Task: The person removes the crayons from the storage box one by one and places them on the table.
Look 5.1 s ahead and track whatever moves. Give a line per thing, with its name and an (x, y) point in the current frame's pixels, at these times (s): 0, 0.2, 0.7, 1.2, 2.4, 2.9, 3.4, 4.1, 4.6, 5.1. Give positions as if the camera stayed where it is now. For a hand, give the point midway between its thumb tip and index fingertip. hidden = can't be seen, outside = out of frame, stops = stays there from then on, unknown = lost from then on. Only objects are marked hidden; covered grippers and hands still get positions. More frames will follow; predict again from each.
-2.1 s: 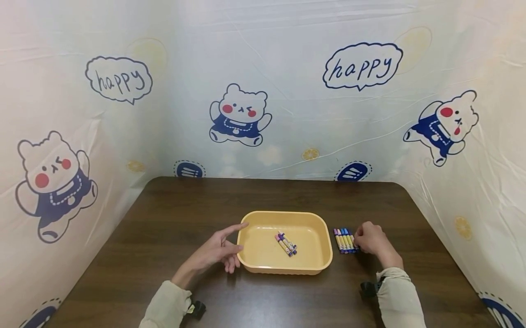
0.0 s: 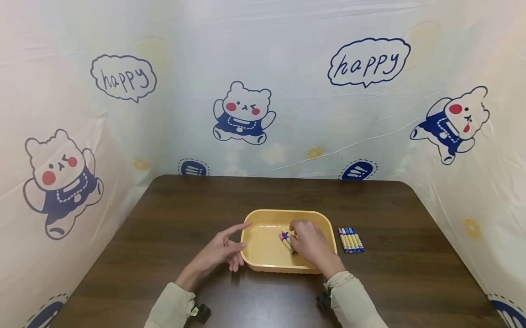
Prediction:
white crayon: hidden hidden (290, 239) (291, 239) (301, 227) (330, 222) (366, 222) (361, 238) stops
right hand: (283, 235) (283, 240) (282, 241) (282, 241) (296, 230) (326, 226) (361, 226) (358, 241) (357, 242) (354, 234)

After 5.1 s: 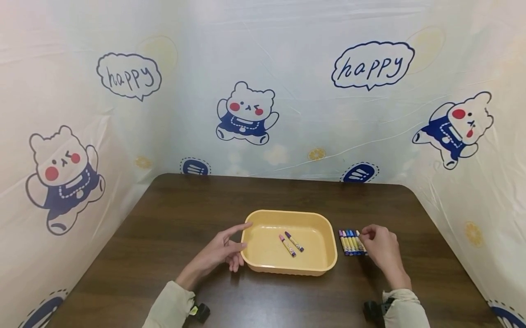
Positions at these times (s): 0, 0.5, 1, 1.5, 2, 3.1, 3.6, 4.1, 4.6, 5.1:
purple crayon: (294, 241) (294, 241) (294, 241) (292, 241) (293, 241) (294, 235) (307, 227) (331, 228) (363, 234) (367, 242)
right hand: (355, 236) (330, 221) (297, 230) (291, 245) (291, 249) (293, 243) (305, 236) (328, 236) (360, 242) (365, 250)

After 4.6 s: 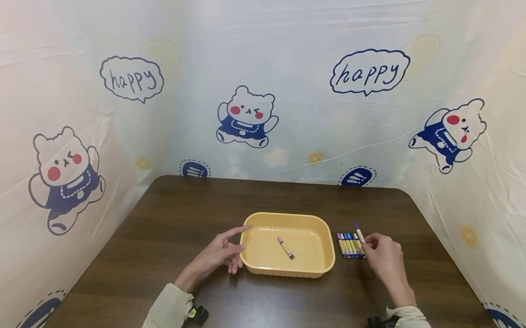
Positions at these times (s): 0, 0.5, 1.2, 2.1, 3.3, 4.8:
right hand: (358, 244) (363, 252) (360, 251) (308, 235) (280, 251) (284, 245)

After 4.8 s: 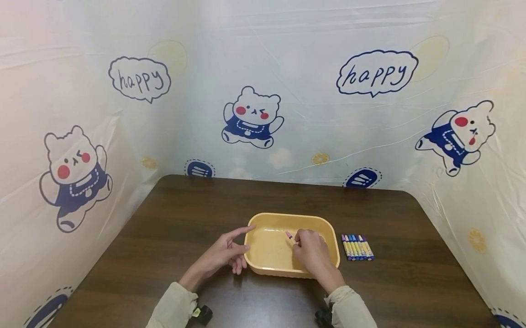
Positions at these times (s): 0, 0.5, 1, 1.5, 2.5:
pink crayon: (293, 241) (307, 233) (338, 225) (365, 232) (370, 246)
right hand: (289, 245) (301, 238) (332, 230) (359, 238) (365, 247)

